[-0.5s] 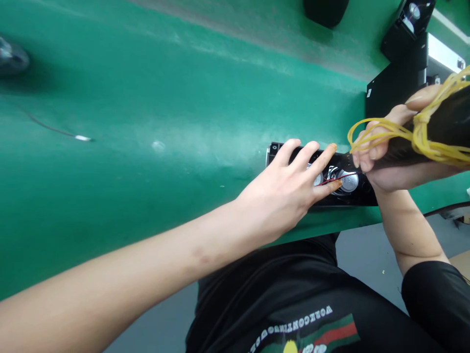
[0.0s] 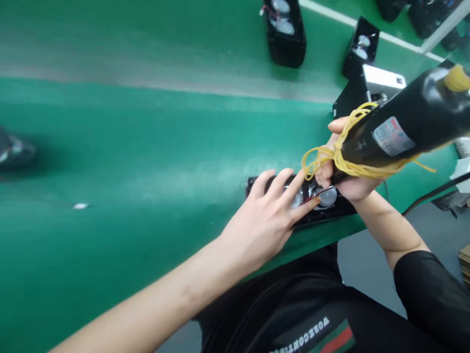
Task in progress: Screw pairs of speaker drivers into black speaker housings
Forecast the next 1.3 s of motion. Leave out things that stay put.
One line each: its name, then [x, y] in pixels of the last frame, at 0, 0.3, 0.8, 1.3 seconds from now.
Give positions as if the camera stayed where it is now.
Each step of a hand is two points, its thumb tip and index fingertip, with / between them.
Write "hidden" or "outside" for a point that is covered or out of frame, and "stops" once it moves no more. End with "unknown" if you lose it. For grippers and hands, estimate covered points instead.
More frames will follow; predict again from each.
black electric screwdriver with yellow cord: [393, 132] outside outside outside
left hand: [291, 216]/[318, 196] [293, 209]/[318, 197] [297, 211]/[306, 182] [292, 200]/[297, 183]
right hand: [398, 154]/[336, 129] outside/[445, 95] outside outside/[457, 114]

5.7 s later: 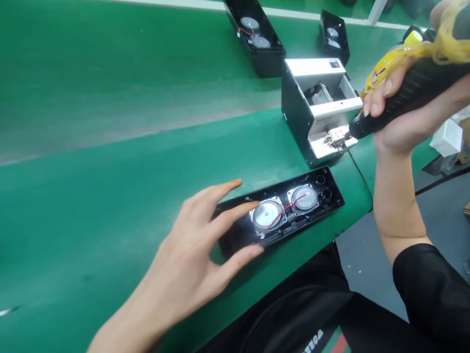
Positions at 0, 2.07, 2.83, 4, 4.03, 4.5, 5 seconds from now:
black electric screwdriver with yellow cord: hidden [419, 85] [424, 80] [426, 79] [426, 79] [434, 105] [343, 125]
left hand: [255, 240]/[257, 208] [251, 238]/[261, 218] [254, 238]/[261, 218] [256, 238]/[261, 220] [255, 238]/[261, 220] [259, 238]/[264, 220] [271, 238]/[273, 214]

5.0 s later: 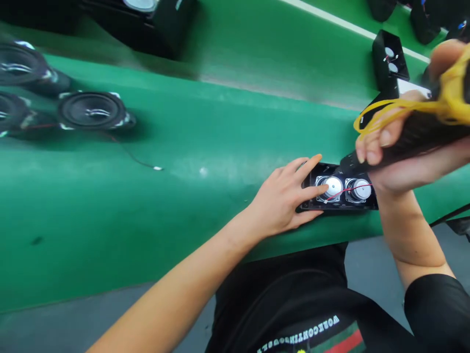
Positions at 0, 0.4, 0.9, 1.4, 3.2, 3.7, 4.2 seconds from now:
black electric screwdriver with yellow cord: [462, 136] [386, 112] [383, 109] [375, 118] hidden outside outside
empty black speaker housing: hidden hidden hidden hidden [160, 53] [185, 83] [208, 113]
left hand: [319, 207]/[327, 189] [319, 208]/[328, 188] [319, 209]/[328, 188] [319, 210]/[327, 190] [153, 123]/[153, 115] unknown

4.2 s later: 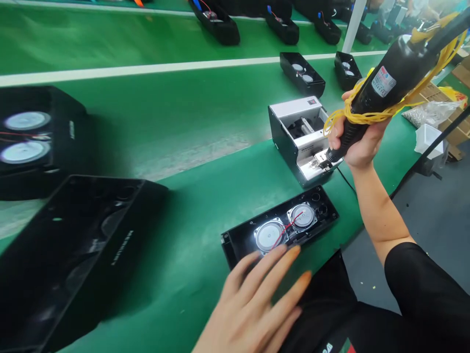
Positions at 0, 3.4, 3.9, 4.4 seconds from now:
black electric screwdriver with yellow cord: [375, 96] hidden hidden [379, 133]
left hand: [289, 303]/[300, 281] [303, 246]/[305, 212] [301, 244]/[304, 210] [300, 239]/[301, 211]

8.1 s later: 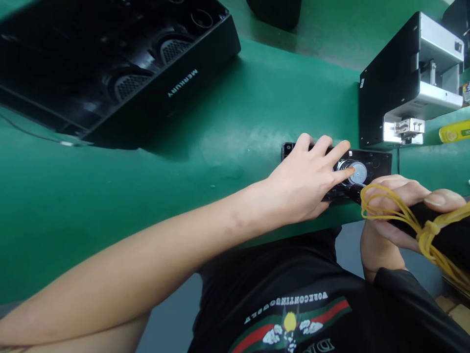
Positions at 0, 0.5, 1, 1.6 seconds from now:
black electric screwdriver with yellow cord: [430, 226] outside outside outside
left hand: [325, 199]/[350, 169] [324, 197]/[352, 166] [310, 188]/[323, 176] [304, 186]/[320, 172]

